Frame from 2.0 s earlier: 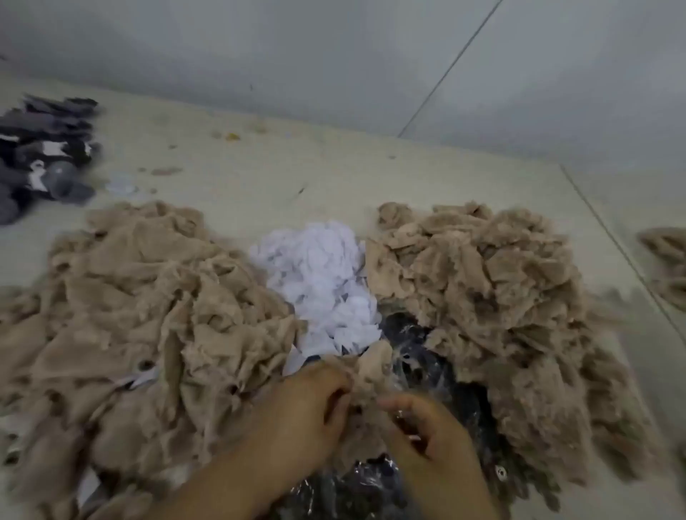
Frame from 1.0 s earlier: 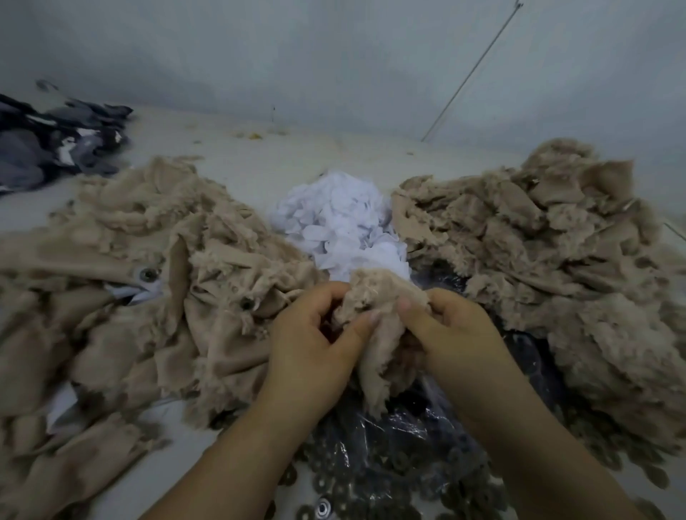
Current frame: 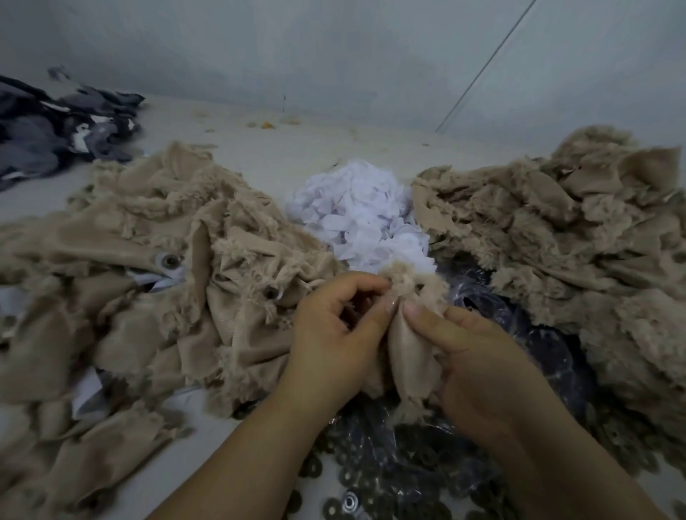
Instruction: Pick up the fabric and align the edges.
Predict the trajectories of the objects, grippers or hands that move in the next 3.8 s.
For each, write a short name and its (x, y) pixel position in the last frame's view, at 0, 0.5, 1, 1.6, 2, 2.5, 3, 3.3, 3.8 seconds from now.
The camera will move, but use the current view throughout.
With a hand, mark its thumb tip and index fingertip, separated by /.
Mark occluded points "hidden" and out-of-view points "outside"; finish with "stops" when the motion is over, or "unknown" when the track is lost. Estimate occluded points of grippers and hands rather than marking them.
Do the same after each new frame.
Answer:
beige furry fabric piece: (409, 341) (412, 353) (413, 359) (405, 352) (374, 324) (374, 320) (382, 325) stops
left hand: (392, 298)/(400, 289) (403, 303)/(396, 300) (401, 302)/(392, 319) (393, 304)/(389, 308) (351, 285)/(349, 286) (347, 277)/(344, 278) (357, 285)/(359, 285) (359, 286)/(361, 286) (374, 295)/(377, 291)
right hand: (409, 302)/(383, 301) (417, 290)/(381, 301) (400, 300)/(372, 306) (395, 297)/(367, 310) (418, 331)/(439, 353) (407, 376)/(429, 374) (406, 371)/(417, 374) (424, 321)/(420, 335) (405, 315)/(382, 300)

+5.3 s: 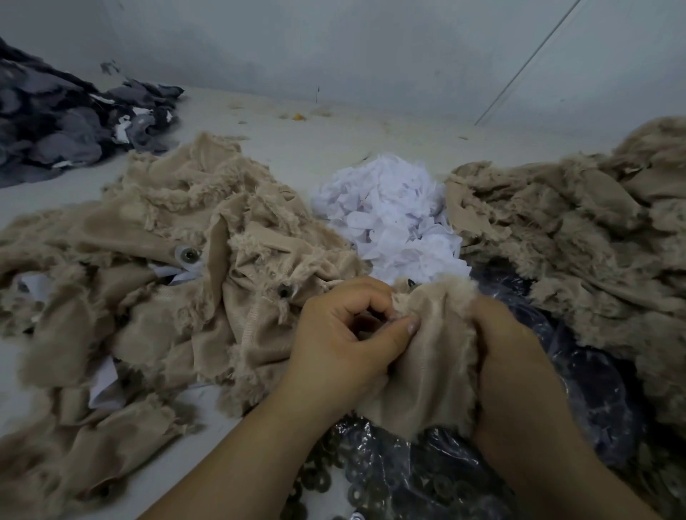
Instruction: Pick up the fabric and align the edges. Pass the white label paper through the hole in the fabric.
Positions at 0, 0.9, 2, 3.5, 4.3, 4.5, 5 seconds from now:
beige furry fabric piece: (429, 356) (422, 367) (428, 372) (410, 382) (402, 392) (410, 399) (409, 399)
small black plastic stud: hidden hidden hidden (417, 339) (413, 342) (424, 351) (425, 356)
left hand: (413, 321)/(396, 327) (408, 317)/(411, 322) (421, 321)/(427, 310) (400, 267)/(401, 275) (397, 221)/(413, 228) (418, 286)/(435, 262) (395, 247)/(398, 257)
right hand: (439, 295)/(418, 329) (426, 313)/(417, 304) (428, 306)/(426, 321) (426, 339)/(425, 264) (419, 340)/(409, 297) (431, 346)/(419, 297) (433, 355)/(419, 312)

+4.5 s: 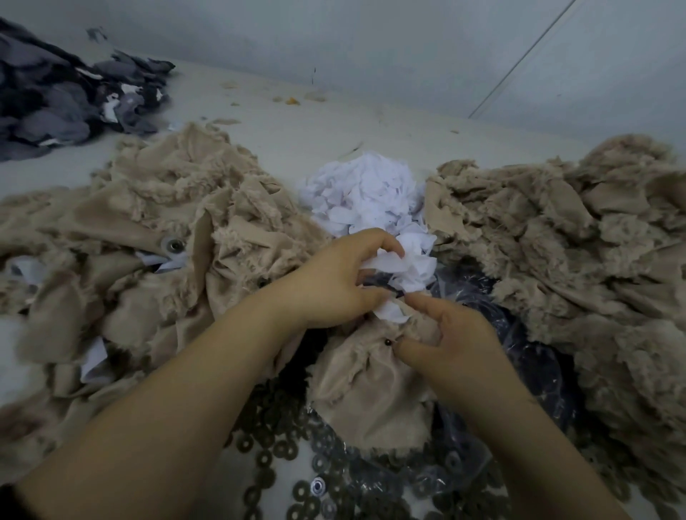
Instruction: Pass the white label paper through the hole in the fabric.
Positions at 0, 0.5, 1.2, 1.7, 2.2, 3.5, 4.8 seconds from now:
beige furry fabric piece: (372, 384) (372, 383) (355, 360) (374, 402) (379, 418) (386, 422) (382, 415)
white label strip: hidden hidden hidden (356, 276) (383, 321) (370, 330) (416, 336)
small black plastic stud: (388, 342) (389, 347) (356, 316) (381, 378) hidden hidden hidden
left hand: (386, 284)/(402, 262) (369, 246)/(370, 256) (342, 223)/(351, 215) (369, 271)/(369, 285) (371, 306)/(369, 348) (354, 424)/(362, 427) (372, 349)/(410, 341)
right hand: (394, 338)/(387, 293) (396, 346)/(387, 307) (354, 322)/(352, 284) (387, 379)/(391, 336) (379, 368)/(359, 312) (399, 372)/(374, 356) (382, 355)/(384, 358)

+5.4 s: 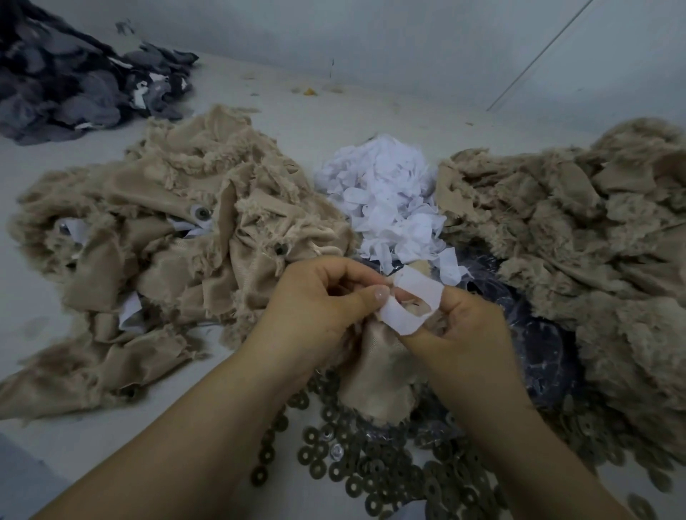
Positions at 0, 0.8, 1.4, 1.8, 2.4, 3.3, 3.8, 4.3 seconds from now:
beige furry fabric piece: (382, 362) (382, 362) (384, 367) (386, 363) (391, 364) (379, 350) (373, 354) (369, 356)
left hand: (380, 290)/(384, 290) (397, 306)/(389, 307) (399, 309)/(403, 315) (394, 305)/(396, 311) (384, 298)/(398, 305) (318, 395)/(353, 397) (318, 380)/(319, 372) (316, 367)/(310, 366)
right hand: (377, 303)/(386, 301) (382, 308)/(388, 292) (392, 320)/(391, 304) (387, 315)/(384, 310) (411, 291)/(398, 315) (391, 302)/(395, 296) (393, 302)/(396, 300) (389, 303)/(393, 304)

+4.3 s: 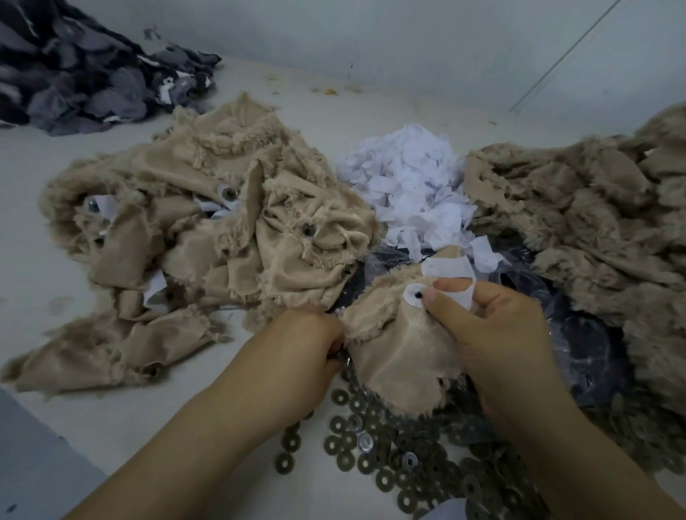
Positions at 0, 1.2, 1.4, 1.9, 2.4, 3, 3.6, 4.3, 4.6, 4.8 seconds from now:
beige furry fabric piece: (401, 341) (409, 357) (411, 357) (410, 359) (412, 358) (415, 353) (398, 368) (396, 371) (399, 363) (403, 368)
white label strip: (446, 281) (445, 283) (444, 282) (450, 282) (450, 284) (446, 296) (418, 319) (409, 334) (410, 340) (426, 360)
left hand: (341, 353)/(335, 352) (417, 295)/(425, 282) (412, 297)/(419, 280) (413, 308)/(419, 300) (418, 308)/(419, 306) (410, 309)/(413, 306) (403, 302)/(406, 296) (412, 301)/(416, 291) (410, 296)/(406, 300) (429, 319)/(432, 316)
right hand: (422, 286)/(427, 286) (416, 293)/(414, 293) (422, 291)/(413, 295) (419, 295)/(414, 284) (418, 301)/(406, 277) (443, 279)/(418, 271) (416, 292)/(409, 303) (396, 308)/(400, 321) (439, 271)/(400, 286) (424, 281)/(380, 298)

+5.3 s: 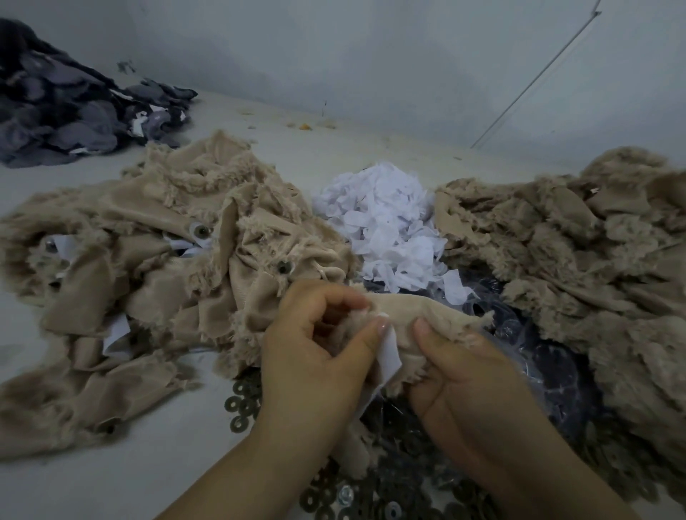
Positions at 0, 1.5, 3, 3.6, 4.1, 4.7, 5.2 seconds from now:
beige furry fabric piece: (402, 354) (398, 378) (405, 378) (379, 378) (390, 379) (387, 363) (394, 370)
white label strip: (385, 362) (389, 394) (386, 385) (360, 378) (365, 380) (363, 371) (364, 382)
left hand: (391, 317)/(374, 305) (365, 324)/(368, 335) (392, 345)/(385, 350) (377, 340)/(366, 340) (377, 338)/(368, 341) (369, 333)/(363, 337) (381, 339)/(370, 343)
right hand: (411, 316)/(376, 312) (391, 337)/(363, 350) (392, 340)/(363, 350) (385, 355)/(367, 344) unknown

